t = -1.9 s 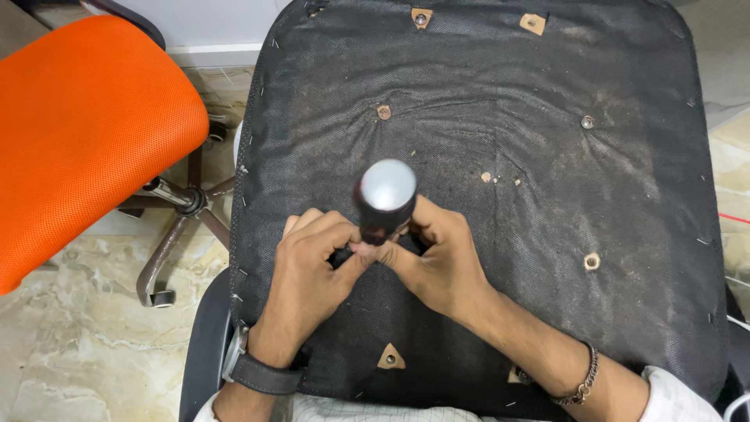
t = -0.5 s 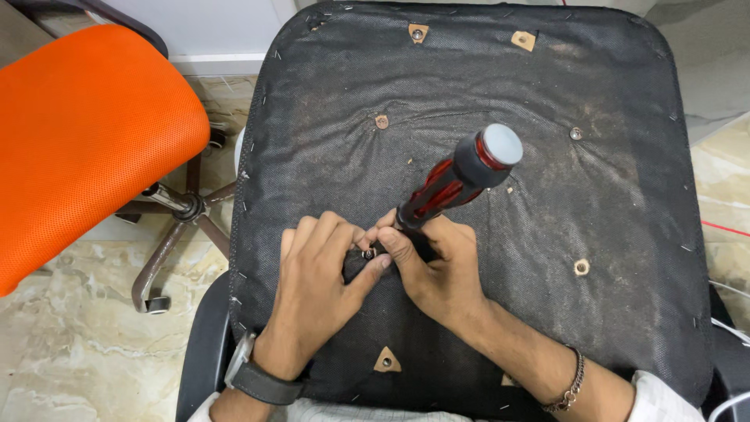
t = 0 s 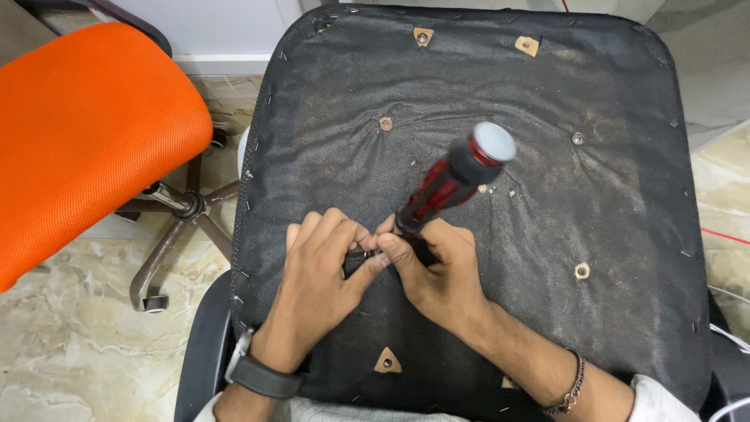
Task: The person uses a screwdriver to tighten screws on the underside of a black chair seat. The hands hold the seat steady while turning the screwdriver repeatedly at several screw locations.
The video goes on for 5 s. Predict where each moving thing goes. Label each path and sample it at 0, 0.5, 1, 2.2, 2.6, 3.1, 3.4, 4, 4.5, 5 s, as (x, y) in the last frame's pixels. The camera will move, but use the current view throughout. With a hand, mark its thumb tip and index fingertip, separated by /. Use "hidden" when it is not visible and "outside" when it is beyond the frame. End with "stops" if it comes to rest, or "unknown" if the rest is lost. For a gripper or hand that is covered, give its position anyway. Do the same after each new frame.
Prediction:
red and black screwdriver: (449, 183) (418, 223) (403, 239) (440, 250) (477, 249) (452, 245) (447, 273) (433, 290) (395, 305) (347, 320)
left hand: (388, 262)/(368, 247) (376, 266)/(367, 251) (371, 269)/(365, 252) (388, 263)/(371, 247) (384, 254)/(370, 248) (400, 276)/(378, 248) (395, 261)/(374, 249) (388, 298)/(376, 241) (386, 275)/(375, 249) (379, 257)/(371, 248)
right hand: (379, 240)/(379, 235) (366, 259)/(371, 253) (360, 265)/(365, 257) (371, 262)/(382, 254) (386, 247)/(395, 243) (383, 258)/(389, 250) (378, 266)/(384, 253) (374, 278)/(382, 261) (375, 283)/(382, 261) (371, 275)/(371, 266)

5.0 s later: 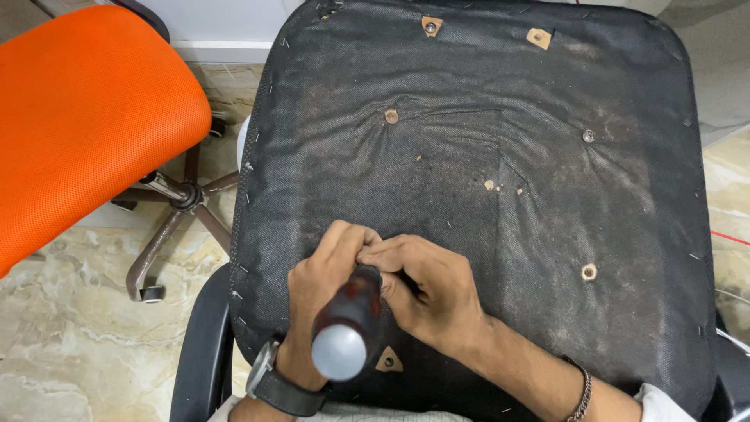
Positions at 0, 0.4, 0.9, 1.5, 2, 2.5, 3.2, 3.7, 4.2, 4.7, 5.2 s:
red and black screwdriver: (350, 319) (358, 324) (354, 310) (332, 307) (386, 291) (384, 301) (436, 255) (406, 252) (377, 273) (365, 285) (406, 206)
left hand: (382, 255)/(374, 245) (381, 256)/(372, 243) (386, 255)/(372, 243) (385, 262)/(378, 243) (381, 270)/(382, 239) (378, 266)/(379, 240) (387, 281)/(383, 241) (390, 265)/(377, 242) (389, 267)/(374, 241) (386, 259)/(379, 244) (381, 263)/(370, 246)
right hand: (375, 273)/(374, 264) (377, 271)/(378, 254) (371, 266)/(379, 256) (365, 271)/(371, 256) (381, 279)/(375, 257) (375, 271)/(392, 259) (378, 267)/(387, 252) (393, 268)/(393, 247) (384, 267)/(377, 256) (372, 267)/(378, 252) (373, 257)/(385, 252)

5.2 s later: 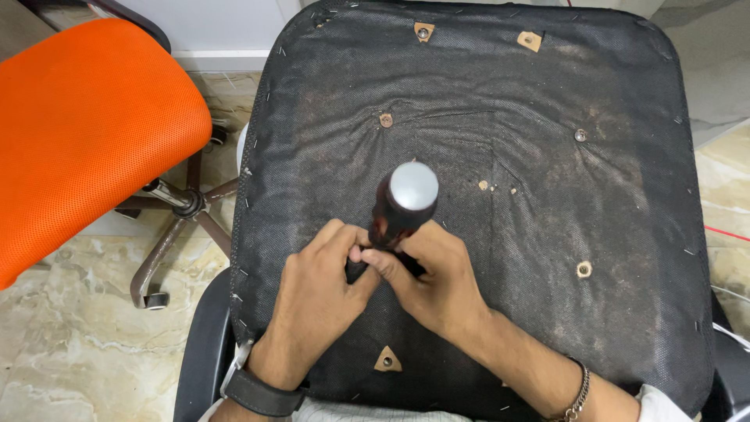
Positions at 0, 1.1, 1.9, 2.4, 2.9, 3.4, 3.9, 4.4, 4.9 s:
red and black screwdriver: (400, 207) (332, 328) (377, 320) (346, 314) (381, 256) (349, 338) (356, 316) (368, 281) (344, 305)
right hand: (368, 258)/(380, 253) (368, 271)/(362, 258) (379, 272)/(374, 266) (367, 273)/(372, 259) (379, 260)/(377, 257) (375, 272)/(361, 264) (373, 267)/(368, 257) (370, 262)/(369, 258) (365, 267)/(368, 257)

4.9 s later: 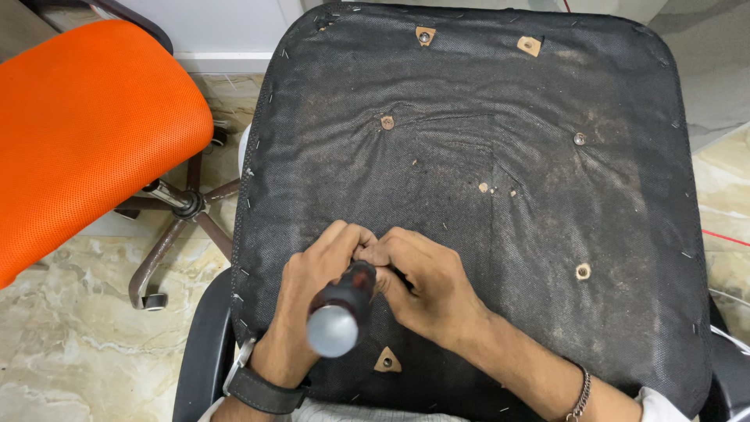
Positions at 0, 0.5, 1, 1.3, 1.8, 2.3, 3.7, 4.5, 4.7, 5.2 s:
red and black screwdriver: (342, 307) (346, 296) (357, 294) (359, 312) (408, 287) (373, 329) (423, 299) (338, 324) (319, 327) (406, 279)
left hand: (379, 266)/(367, 253) (380, 261)/(367, 251) (376, 263)/(369, 252) (387, 267)/(368, 254) (371, 271)/(366, 251) (381, 273)/(373, 249) (397, 298)/(382, 249) (374, 279)/(364, 241) stops
right hand: (363, 269)/(366, 259) (362, 270)/(367, 255) (366, 270)/(372, 260) (380, 267)/(367, 255) (373, 283)/(380, 258) (380, 277)/(362, 263) (376, 277)/(393, 268) (370, 276)/(367, 264) (361, 277)/(369, 263) (369, 275)/(374, 255)

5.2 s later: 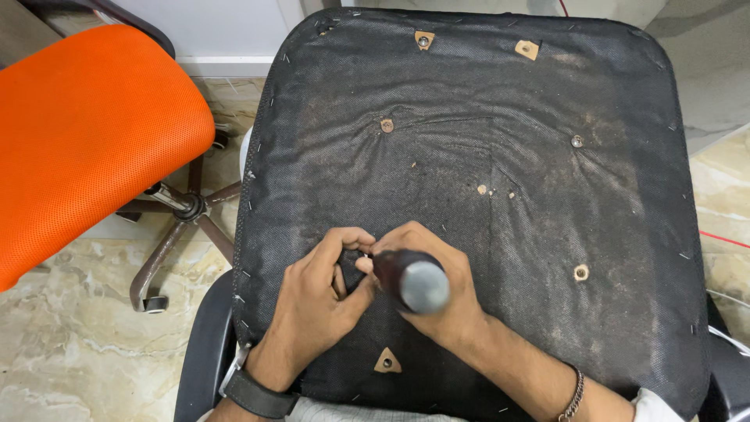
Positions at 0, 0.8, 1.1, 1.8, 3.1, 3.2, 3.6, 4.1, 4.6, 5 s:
red and black screwdriver: (407, 279) (324, 333) (364, 277) (351, 318) (340, 303) (344, 303) (388, 257) (398, 279) (432, 224) (446, 247)
left hand: (375, 281)/(367, 241) (372, 276)/(365, 244) (373, 277)/(368, 239) (375, 278)/(371, 245) (382, 274)/(367, 246) (379, 271)/(368, 244) (377, 279)/(367, 242) (375, 280)/(368, 255) (379, 281)/(374, 249) (374, 280)/(367, 258)
right hand: (370, 275)/(375, 256) (363, 278)/(368, 263) (379, 269)/(367, 255) (365, 273)/(374, 263) (362, 276)/(367, 259) (362, 274)/(370, 259) (379, 268)/(378, 251) (366, 277)/(373, 260) (371, 259)/(377, 251) (363, 275)/(374, 260)

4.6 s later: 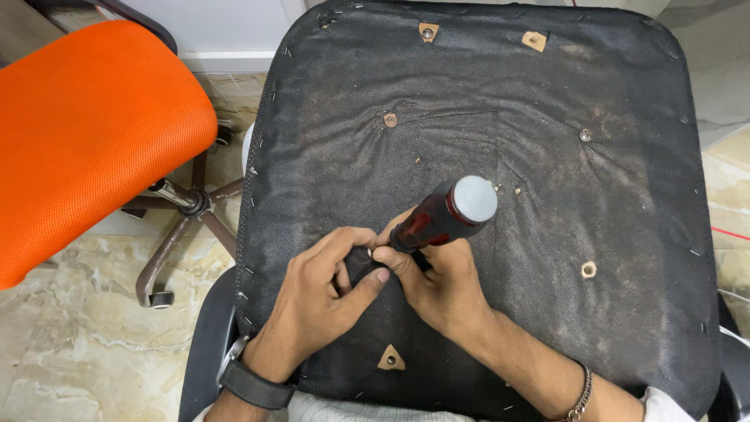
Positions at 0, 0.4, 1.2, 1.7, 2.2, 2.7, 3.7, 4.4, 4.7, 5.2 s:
red and black screwdriver: (436, 218) (450, 241) (472, 276) (453, 265) (396, 305) (405, 286) (492, 221) (506, 212) (512, 216) (501, 210)
left hand: (383, 276)/(377, 243) (377, 274)/(370, 252) (380, 263)/(385, 237) (380, 266)/(382, 247) (374, 268)/(379, 249) (385, 262)/(384, 244) (391, 258)/(388, 245) stops
right hand: (374, 253)/(381, 246) (367, 269)/(377, 254) (395, 255)/(408, 257) (379, 263)/(398, 254) (368, 276)/(385, 263) (377, 270)/(391, 231) (438, 231)/(454, 203) (460, 218)/(464, 206) (452, 228)/(472, 204) (444, 225)/(447, 208)

